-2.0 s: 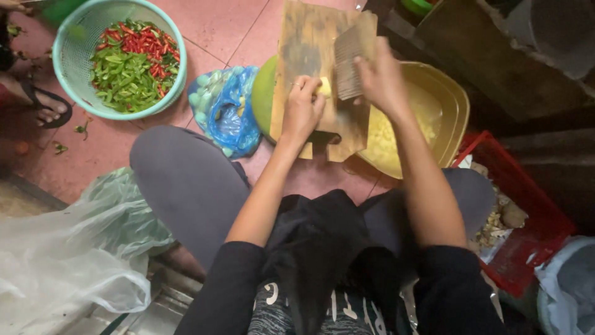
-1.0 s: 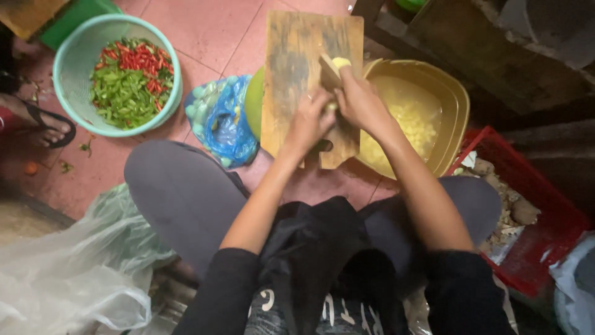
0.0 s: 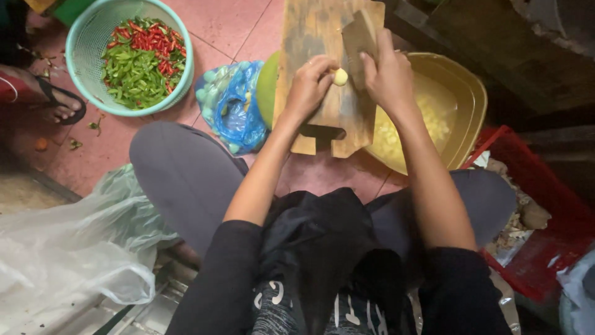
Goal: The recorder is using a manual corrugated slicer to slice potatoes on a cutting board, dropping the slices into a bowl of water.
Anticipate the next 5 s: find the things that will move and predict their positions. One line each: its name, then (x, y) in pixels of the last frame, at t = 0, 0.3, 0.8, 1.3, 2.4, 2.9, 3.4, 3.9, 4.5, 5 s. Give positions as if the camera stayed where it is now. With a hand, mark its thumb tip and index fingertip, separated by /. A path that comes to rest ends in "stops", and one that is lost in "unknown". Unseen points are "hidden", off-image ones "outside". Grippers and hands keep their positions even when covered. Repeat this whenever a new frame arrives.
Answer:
corrugated slicer with wooden handle: (359, 45) (335, 50) (344, 47) (356, 47) (362, 43) (447, 65) (537, 89) (528, 67) (461, 50) (408, 129)
small peeled potato: hidden hidden hidden hidden hidden hidden hidden (224, 108) (285, 76) (329, 93)
left hand: (332, 76)/(334, 68) (332, 77)/(332, 71) (333, 78)/(331, 68) (335, 89)/(332, 72) (351, 84)/(350, 72) (215, 20)/(220, 25) (234, 125)/(235, 128) (233, 103)/(228, 107) (268, 79)/(284, 65) (314, 93)/(326, 81)
right hand: (364, 54)/(375, 33) (345, 58)/(351, 41) (349, 54)/(353, 38) (360, 53)/(372, 35) (362, 60)/(379, 33) unknown

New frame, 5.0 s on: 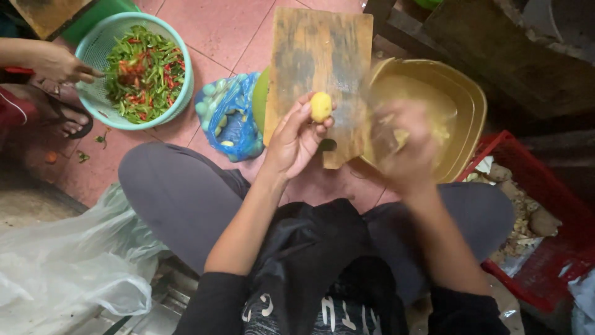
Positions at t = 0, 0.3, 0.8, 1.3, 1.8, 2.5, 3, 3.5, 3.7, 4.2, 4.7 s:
corrugated slicer with wooden handle: (390, 140) (320, 158) (318, 169) (325, 166) (329, 166) (367, 123) (354, 201) (359, 203) (375, 188) (414, 166) (415, 155)
small peeled potato: (320, 106) (318, 109) (309, 112) (312, 113) (312, 116) (316, 122) (268, 85) (292, 101) (291, 117) (237, 119) (187, 120)
left hand: (305, 107)/(318, 94) (306, 114)/(320, 91) (300, 119)/(308, 93) (307, 124)/(312, 96) (310, 129)/(312, 100) (319, 133)/(309, 107) (257, 85)/(269, 81) (304, 106)/(299, 85) (313, 142)/(301, 100) (128, 147)/(125, 144) (200, 113)/(197, 104)
right hand: (376, 121)/(392, 117) (314, 172)/(335, 130) (316, 162)/(329, 120) (314, 179)/(335, 115) (319, 181)/(334, 119) (345, 152)/(340, 126) (362, 222)/(349, 200) (368, 220)/(360, 196) (377, 203)/(374, 189) (409, 182)/(408, 170) (407, 170)/(402, 159)

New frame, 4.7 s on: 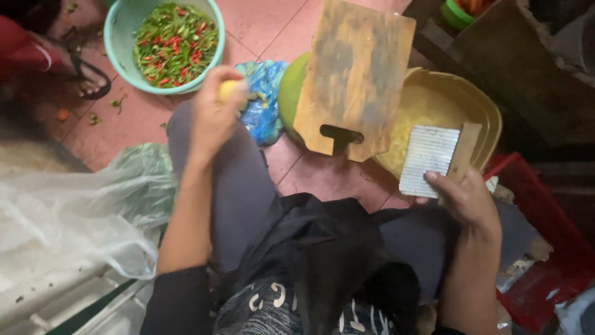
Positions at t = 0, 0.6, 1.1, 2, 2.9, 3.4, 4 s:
corrugated slicer with wooden handle: (439, 162) (393, 59) (367, 43) (425, 75) (474, 211) (473, 91) (449, 85)
small peeled potato: (230, 91) (354, 78) (353, 82) (349, 89) (348, 84) stops
left hand: (240, 87)/(238, 79) (357, 89)/(353, 61) (353, 83)/(355, 72) (346, 98)/(359, 77) (399, 169)/(406, 158) (346, 133)/(338, 129) (320, 66)/(319, 65)
right hand: (429, 175)/(425, 165) (394, 72)/(411, 51) (372, 61)/(382, 44) (432, 81)/(444, 68) (470, 203)/(407, 160) (469, 103)/(489, 78) (446, 97)/(457, 80)

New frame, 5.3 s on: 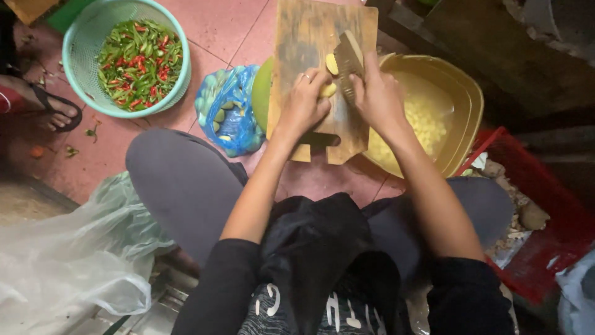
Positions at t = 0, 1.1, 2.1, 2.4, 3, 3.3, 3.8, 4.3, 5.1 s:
corrugated slicer with wooden handle: (349, 63) (326, 65) (476, 82) (367, 102) (435, 68) (419, 59) (332, 45) (348, 55) (334, 50)
peeled potato half: (332, 63) (332, 63) (332, 63) (347, 62) (332, 84) (332, 85) (325, 80) (324, 84) (334, 87)
left hand: (324, 98)/(329, 80) (323, 104)/(323, 89) (401, 73)/(416, 57) (339, 47)/(346, 40) (311, 87)/(308, 84) (338, 84)/(324, 74) (322, 86)/(324, 74) (327, 94)/(327, 80) (331, 84)/(331, 78)
right hand: (353, 77)/(362, 55) (332, 78)/(341, 62) (471, 88)/(491, 76) (376, 99)/(383, 82) (437, 73)/(452, 67) (421, 64)/(434, 54) (339, 60)/(348, 44) (353, 70)/(361, 52) (342, 66)/(351, 51)

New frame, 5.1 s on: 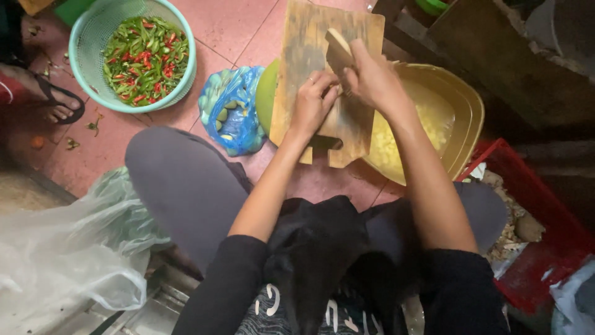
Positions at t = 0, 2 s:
corrugated slicer with wooden handle: (339, 54) (460, 73)
left hand: (335, 86)/(336, 81) (193, 75)/(209, 52)
right hand: (346, 70)/(355, 55) (469, 71)/(477, 72)

